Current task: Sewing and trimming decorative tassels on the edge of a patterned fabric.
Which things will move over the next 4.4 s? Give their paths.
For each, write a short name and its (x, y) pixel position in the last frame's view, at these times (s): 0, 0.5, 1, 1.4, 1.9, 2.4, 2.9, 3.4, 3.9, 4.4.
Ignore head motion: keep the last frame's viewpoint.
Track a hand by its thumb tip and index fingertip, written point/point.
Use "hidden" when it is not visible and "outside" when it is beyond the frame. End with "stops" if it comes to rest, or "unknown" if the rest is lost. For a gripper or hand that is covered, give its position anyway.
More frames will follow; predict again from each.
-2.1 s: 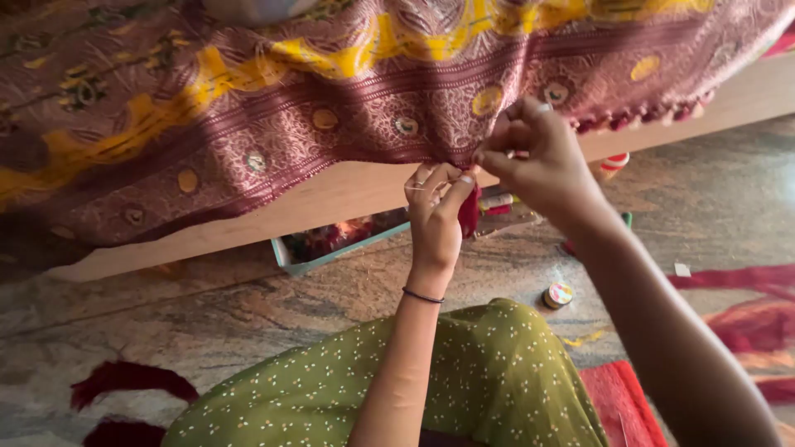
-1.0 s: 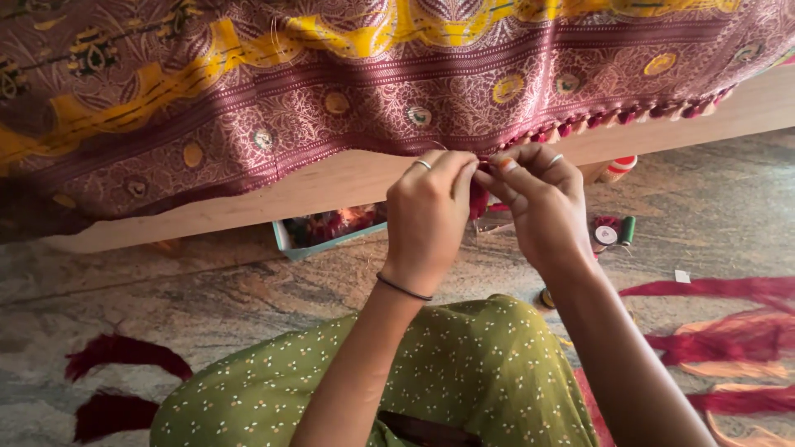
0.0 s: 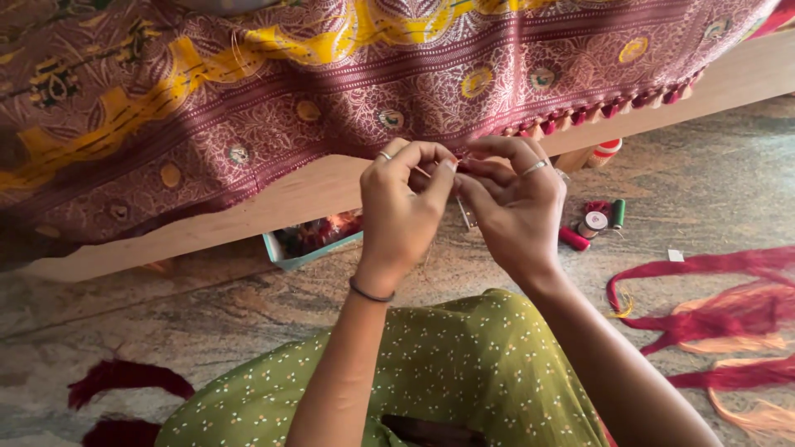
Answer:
crimson thread bundle with needle: (457, 174) (451, 186) (455, 192) (448, 187) (458, 182) (474, 187) (461, 197) (468, 196) (474, 185) (484, 185)
left hand: (450, 162)/(450, 161) (432, 156)/(441, 157) (441, 156)/(449, 160) (440, 154)/(449, 160) (442, 148)/(439, 152) (470, 164)/(470, 154) (453, 160)/(444, 154) (458, 163)/(452, 163) (456, 152)/(451, 162) (466, 141)/(468, 177)
right hand: (460, 176)/(472, 148) (476, 172)/(464, 176) (476, 168)/(473, 162) (455, 169)/(464, 146) (485, 158)/(485, 158) (494, 153)/(493, 156) (472, 160)/(466, 147) (490, 164)/(491, 156) (513, 137)/(508, 135) (503, 123)/(496, 126)

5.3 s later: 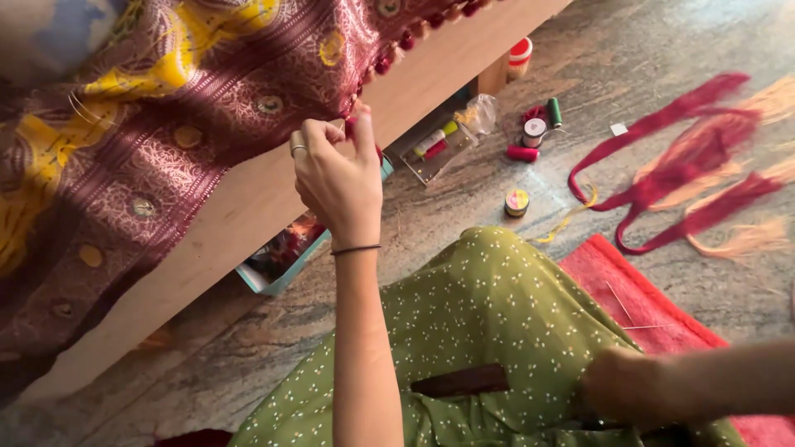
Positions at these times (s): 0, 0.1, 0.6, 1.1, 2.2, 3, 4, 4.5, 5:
maroon and yellow patterned fabric: (193, 124) (197, 113) (179, 114) stops
black-handled scissors: hidden hidden hidden (517, 259) (491, 220) (511, 140) (482, 118) (486, 118) (585, 144)
crimson thread bundle with needle: (363, 139) (373, 143) (362, 144) (361, 144) (365, 153) (374, 178) stops
left hand: (361, 109)/(340, 144) (347, 111)/(345, 136) (338, 142)/(342, 144) (331, 146)/(333, 145) (335, 146)/(336, 146) (354, 136)/(376, 132) (356, 156)/(374, 150) (359, 157)/(377, 151) (353, 157)/(371, 155)
right hand: (619, 419)/(605, 416) (628, 426)/(633, 414) (612, 416)/(604, 403) (550, 294)/(570, 307) (507, 248)/(527, 258) (546, 194)/(552, 164) (522, 169)/(544, 122) (542, 168)/(550, 128) (616, 193)/(609, 167)

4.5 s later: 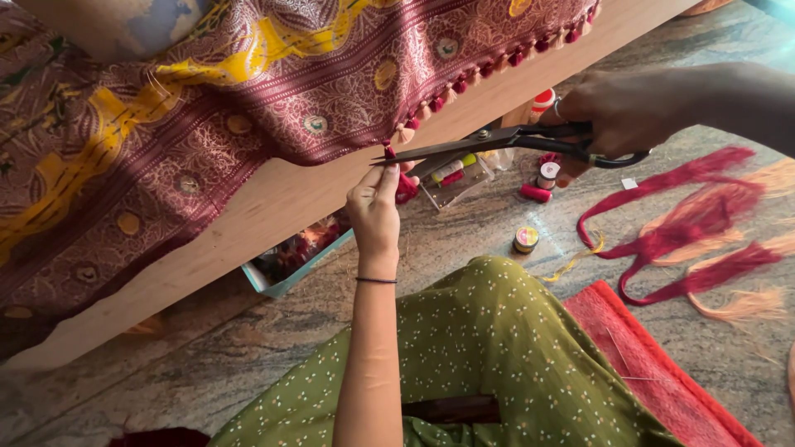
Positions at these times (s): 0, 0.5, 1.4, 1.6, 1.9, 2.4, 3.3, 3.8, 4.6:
maroon and yellow patterned fabric: (242, 112) (242, 112) (242, 112) (242, 112) (242, 112) (232, 112) (264, 101) (272, 88) (263, 102)
black-handled scissors: (512, 137) (599, 171) (596, 424) stops
crimson thread bundle with needle: (405, 186) (404, 182) (409, 256) (488, 311) (503, 329) (495, 316) stops
small red thread scrap: hidden hidden hidden (329, 269) (351, 266) stops
left hand: (391, 164)/(407, 160) (386, 163)/(402, 164) (378, 237)/(393, 229) (318, 274)/(312, 266) (311, 225)/(304, 214) (363, 153)/(372, 151) (381, 131)/(396, 127) (418, 134)/(421, 129) (394, 144)/(401, 141)
right hand: (558, 187)/(568, 153) (625, 220)/(620, 196) (445, 281)/(459, 285) (525, 335)/(532, 335) (519, 325)/(526, 316) (398, 153)/(402, 133) (515, 49)/(515, 52) (513, 51)/(512, 56) (421, 127)/(421, 132)

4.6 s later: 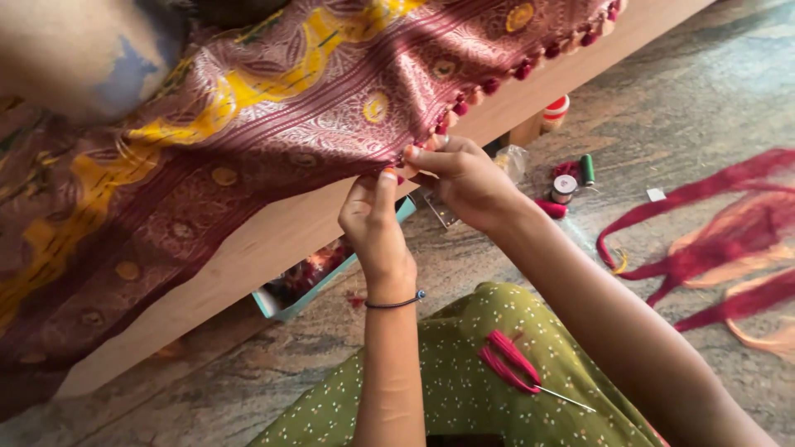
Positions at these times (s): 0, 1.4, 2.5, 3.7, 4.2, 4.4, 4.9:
peach thread bundle with needle: outside outside outside outside outside (785, 392) outside
left hand: (387, 172)/(395, 168) (346, 185)/(377, 165) unknown
right hand: (416, 151)/(417, 156) (445, 141)/(428, 138) (612, 323)/(608, 321) outside (794, 357)/outside outside (738, 391)/(723, 362)

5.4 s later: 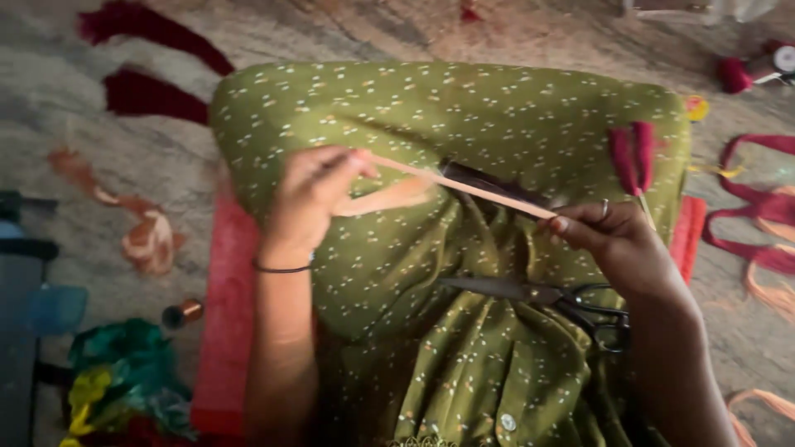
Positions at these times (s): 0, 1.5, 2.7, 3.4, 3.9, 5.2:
peach thread bundle with needle: (410, 174) (447, 201) (551, 225) (530, 225) (574, 238) (526, 223)
left hand: (359, 161)/(371, 176) (346, 186)/(355, 203) (600, 244)/(591, 231) (589, 262)/(596, 242) (611, 253)/(621, 243) (591, 208)/(590, 207)
right hand: (559, 229)/(548, 227) (582, 221)/(573, 222) (591, 252)/(583, 241) (591, 254)/(583, 246) (635, 263)/(615, 247) (704, 221)/(707, 205)

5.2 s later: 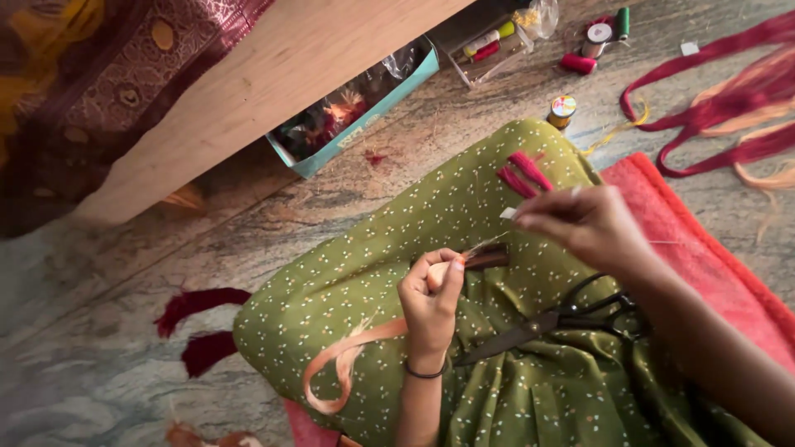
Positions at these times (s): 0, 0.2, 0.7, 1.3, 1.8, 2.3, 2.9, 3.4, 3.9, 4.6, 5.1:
peach thread bundle with needle: (363, 338) (366, 334) (371, 322) (376, 327) (381, 327) (370, 325) (362, 328) stops
left hand: (458, 263)/(460, 261) (462, 267)/(462, 264) (463, 263)/(462, 260) (444, 258)/(448, 251) (435, 259)/(438, 255) (431, 264)/(436, 261) (434, 251)/(440, 244) (430, 242)/(443, 241) (469, 257)/(455, 236) (447, 247)/(453, 246) (456, 251)/(452, 246)
right hand: (531, 222)/(524, 210) (491, 257)/(485, 248) (484, 261)/(484, 260) (472, 260)/(470, 261) (459, 261)/(460, 263) (459, 264)/(463, 267) (451, 252)/(442, 240) (462, 234)/(460, 233) (468, 239)/(465, 247) (466, 252)/(454, 239) (468, 248)/(464, 252)

